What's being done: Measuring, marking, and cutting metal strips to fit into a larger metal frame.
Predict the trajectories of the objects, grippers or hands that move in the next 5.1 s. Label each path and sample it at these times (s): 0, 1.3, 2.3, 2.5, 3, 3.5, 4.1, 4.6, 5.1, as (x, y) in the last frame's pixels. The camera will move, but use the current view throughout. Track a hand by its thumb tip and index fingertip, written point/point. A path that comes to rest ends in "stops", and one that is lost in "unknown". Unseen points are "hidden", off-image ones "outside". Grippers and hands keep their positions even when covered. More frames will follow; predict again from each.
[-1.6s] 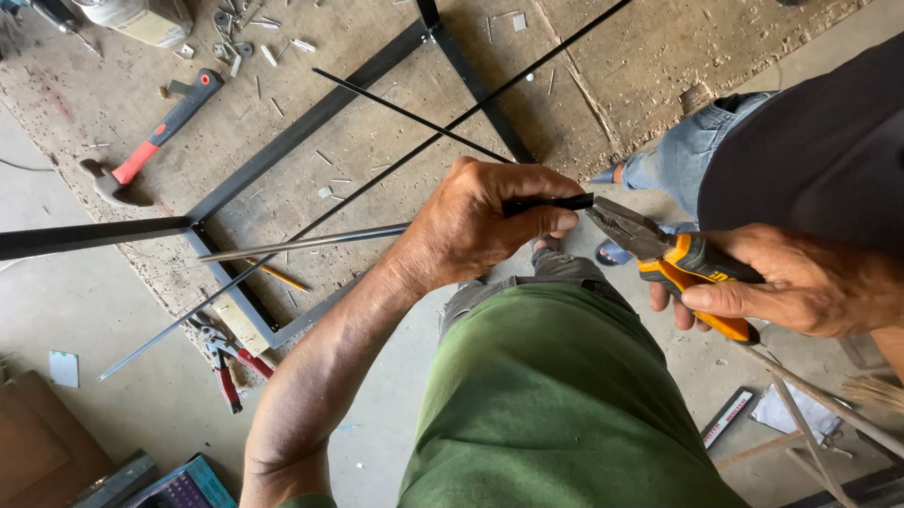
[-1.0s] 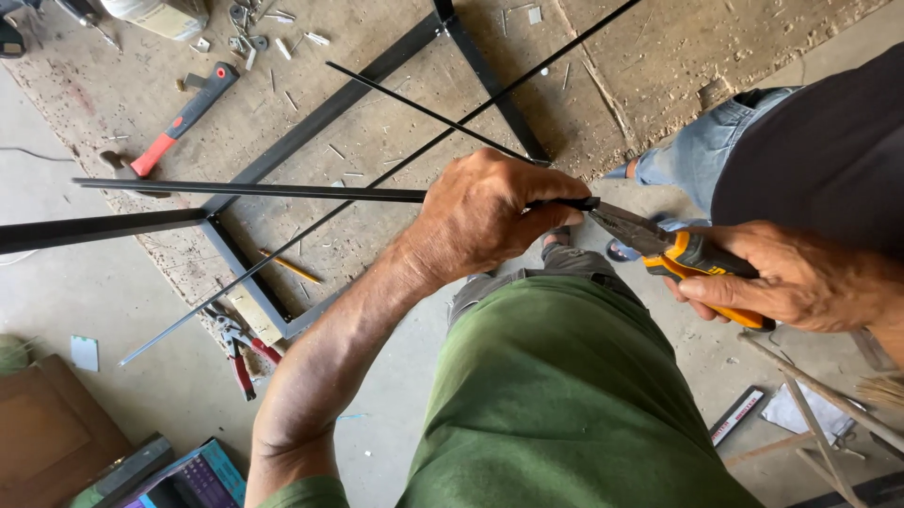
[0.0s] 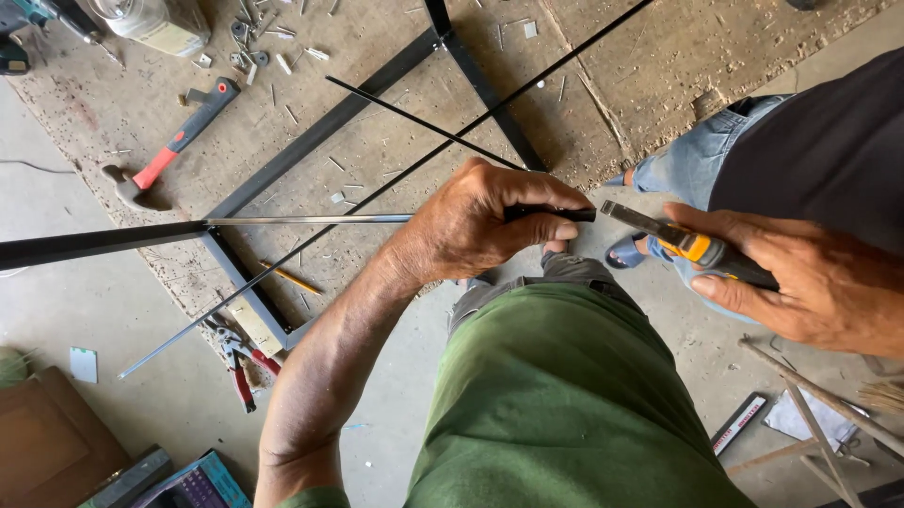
yellow-handled pliers: (692, 247) (593, 116) stops
short black metal strip: (395, 217) (345, 156) (346, 159) (344, 157) (342, 158) (338, 166) (322, 189) (291, 218) (309, 185)
short black metal strip: (427, 123) (427, 123) (526, 116) (519, 123) (519, 133) (510, 143) (458, 138) (427, 108) outside
left hand: (576, 233)/(586, 215) (500, 193)/(499, 188) (405, 174)/(409, 189) (407, 176)/(410, 184) (410, 179)/(412, 187) (403, 186)/(401, 194) (385, 220)/(389, 219) (317, 307)/(325, 296) (298, 297)/(301, 294)
right hand: (702, 289)/(668, 214) (543, 146)/(549, 120) (591, 209)/(596, 201) (577, 213)/(588, 203) (565, 214)/(575, 201) (560, 218)/(571, 204) (575, 219)/(574, 211) (583, 177)/(578, 172) (623, 35)/(613, 58)

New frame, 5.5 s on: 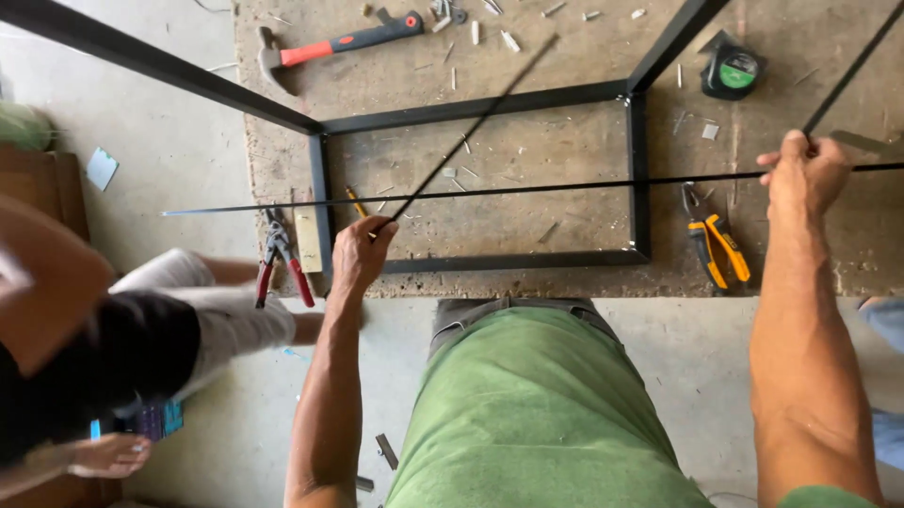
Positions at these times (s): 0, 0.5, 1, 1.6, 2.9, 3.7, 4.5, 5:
short black metal strip: (459, 145) (462, 130) (421, 133) (357, 204) (183, 222) (167, 241) (172, 248) (200, 246)
short black metal strip: (852, 71) (787, 63) hidden hidden hidden hidden hidden (468, 133)
long black metal strip: (537, 188) (537, 188) (527, 193) (503, 189) (409, 200) (401, 213) (395, 230) (457, 231)
left hand: (394, 225)/(392, 222) (389, 174)/(391, 166) (355, 171)/(353, 163) (295, 215)/(257, 192) (96, 230)/(106, 214) (68, 245)/(77, 228) (71, 255)/(83, 245) (64, 255)/(78, 246)
right hand: (794, 133)/(785, 141) (713, 130)/(718, 117) (483, 202)/(477, 188) (385, 206)/(381, 192) (192, 222)/(195, 212) (203, 244)/(193, 228) (159, 248)/(153, 241) (179, 250)/(190, 239)

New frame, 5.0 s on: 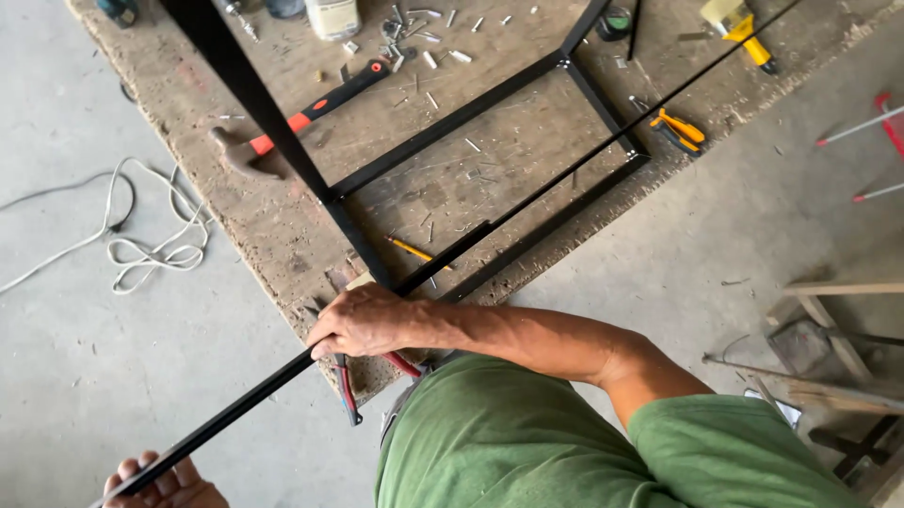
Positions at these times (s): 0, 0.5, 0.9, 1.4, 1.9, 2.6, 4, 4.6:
short black metal strip: (304, 360) (320, 355) (288, 389) (276, 394) (274, 398) (279, 403) (277, 422) (268, 441)
long black metal strip: (494, 226) (411, 290) (315, 367) (303, 373) (298, 378) (306, 389) (307, 412) (288, 434)
left hand: (108, 501)/(112, 483) (133, 499)/(138, 479) outside/(133, 478) outside/(123, 481) outside/(109, 492) outside/(114, 499) outside outside
right hand: (314, 356)/(308, 345) (327, 353)/(318, 352) (325, 352)/(320, 347) (321, 349)/(320, 342) (325, 342)/(324, 337) (341, 364)/(321, 348) (379, 343)/(361, 319) (354, 367)/(350, 350)

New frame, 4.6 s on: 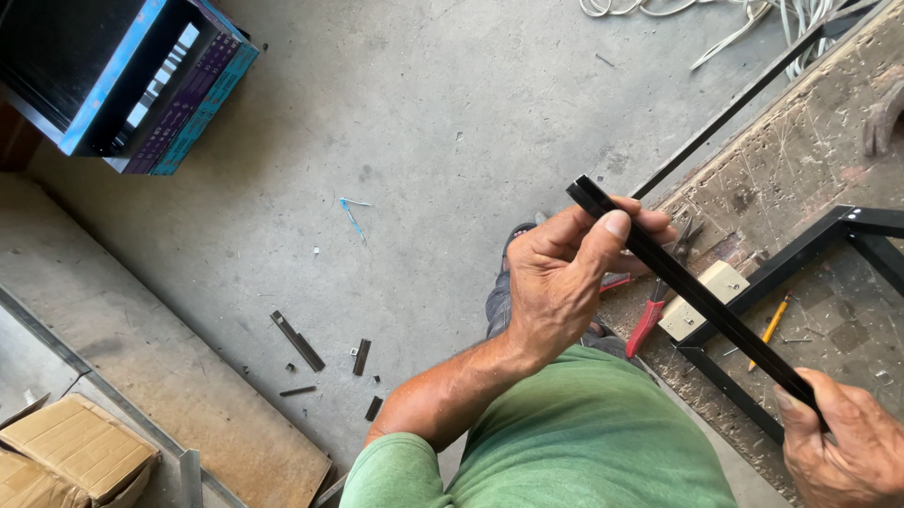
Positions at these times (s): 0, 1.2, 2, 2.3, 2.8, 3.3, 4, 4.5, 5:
short black metal strip: (756, 349) (788, 362) (791, 381) (757, 369) (744, 373) (699, 342) (706, 326) (723, 329) (707, 327)
long black metal strip: (805, 394) outside outside outside (896, 489) (815, 429) (836, 444) (845, 444) (827, 433)
left hand: (619, 218)/(642, 217) (711, 305)/(701, 289) (730, 351)/(728, 328) (718, 344)/(721, 322) (713, 354)/(722, 323) (796, 419)/(776, 394) (825, 421)/(802, 423) (841, 426)/(815, 422) (816, 402)/(802, 401)
right hand: (789, 386)/(795, 369) (783, 369)/(798, 354) (799, 413)/(837, 369) (876, 451)/(799, 433) (831, 425)/(802, 419) (824, 422)/(817, 429) (858, 432)/(841, 463) (858, 426)/(850, 453) (845, 421)/(836, 450)

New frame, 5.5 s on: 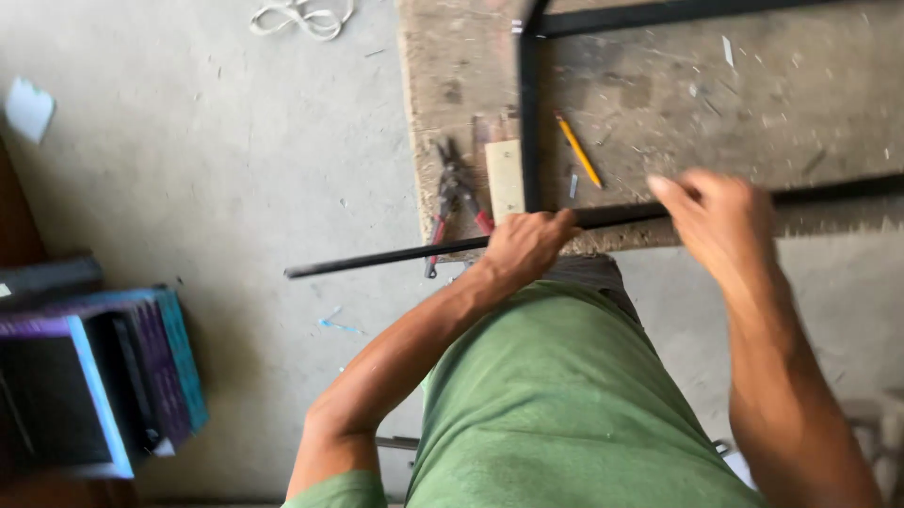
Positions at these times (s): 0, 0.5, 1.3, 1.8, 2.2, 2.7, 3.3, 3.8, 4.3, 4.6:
short black metal strip: (473, 243) (472, 245) (493, 241) (493, 241) (494, 239) (492, 238) (485, 238) (486, 239) (486, 230) (474, 213)
long black metal strip: (643, 212) (684, 209) (701, 210) (700, 210) (700, 208) (696, 207) (689, 207) (689, 206) (699, 198) (697, 182)
yellow pencil: (579, 151) (640, 116) (731, 184) (723, 183) (721, 181) (722, 182) (727, 183) (729, 182) (803, 191) (760, 205)
left hand: (579, 232)/(561, 224) (555, 238)/(543, 235) (556, 237)/(545, 237) (557, 234)/(545, 234) (558, 234)/(546, 234) (557, 234)/(544, 233) (556, 230)/(533, 232) (556, 231)/(532, 234) (556, 220)/(533, 227) (564, 202)/(544, 208)
right hand: (658, 182)/(706, 214) (634, 139)/(648, 146) (722, 183)/(717, 181) (716, 183)/(712, 182) (715, 185)/(710, 185) (710, 185)/(705, 182) (725, 183)/(712, 182) (723, 185)/(715, 186) (804, 190)/(771, 198) (756, 204)/(739, 203)

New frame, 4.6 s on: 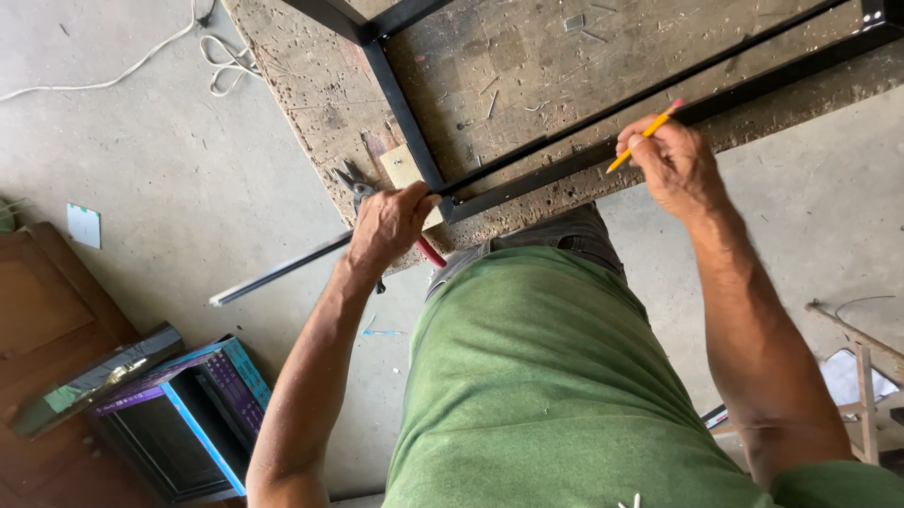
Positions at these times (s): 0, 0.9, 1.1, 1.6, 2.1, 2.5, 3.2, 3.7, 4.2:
short black metal strip: (370, 229) (394, 166) (407, 172) (462, 95) (472, 63) stops
long black metal strip: (565, 134) (577, 79) stops
yellow pencil: (644, 135) (639, 98) (616, 82) stops
red-handled tin snips: (367, 202) (367, 202) (367, 202) (367, 202) (367, 202) (367, 202) (381, 238) (362, 297) (611, 139)
left hand: (436, 198)/(421, 209) (420, 157)/(403, 160) (447, 158)/(429, 151) (519, 69)/(533, 56) (533, 44)/(551, 17) (549, 153)/(539, 142) (401, 242)/(365, 245) (383, 306)/(365, 280) (624, 168)/(589, 116)
right hand: (635, 137)/(623, 139) (635, 76)/(628, 96) (638, 78)/(635, 94) (830, 91)/(829, 89) outside outside (594, 164)/(585, 164) (442, 286)/(441, 278) (587, 227)/(583, 149)

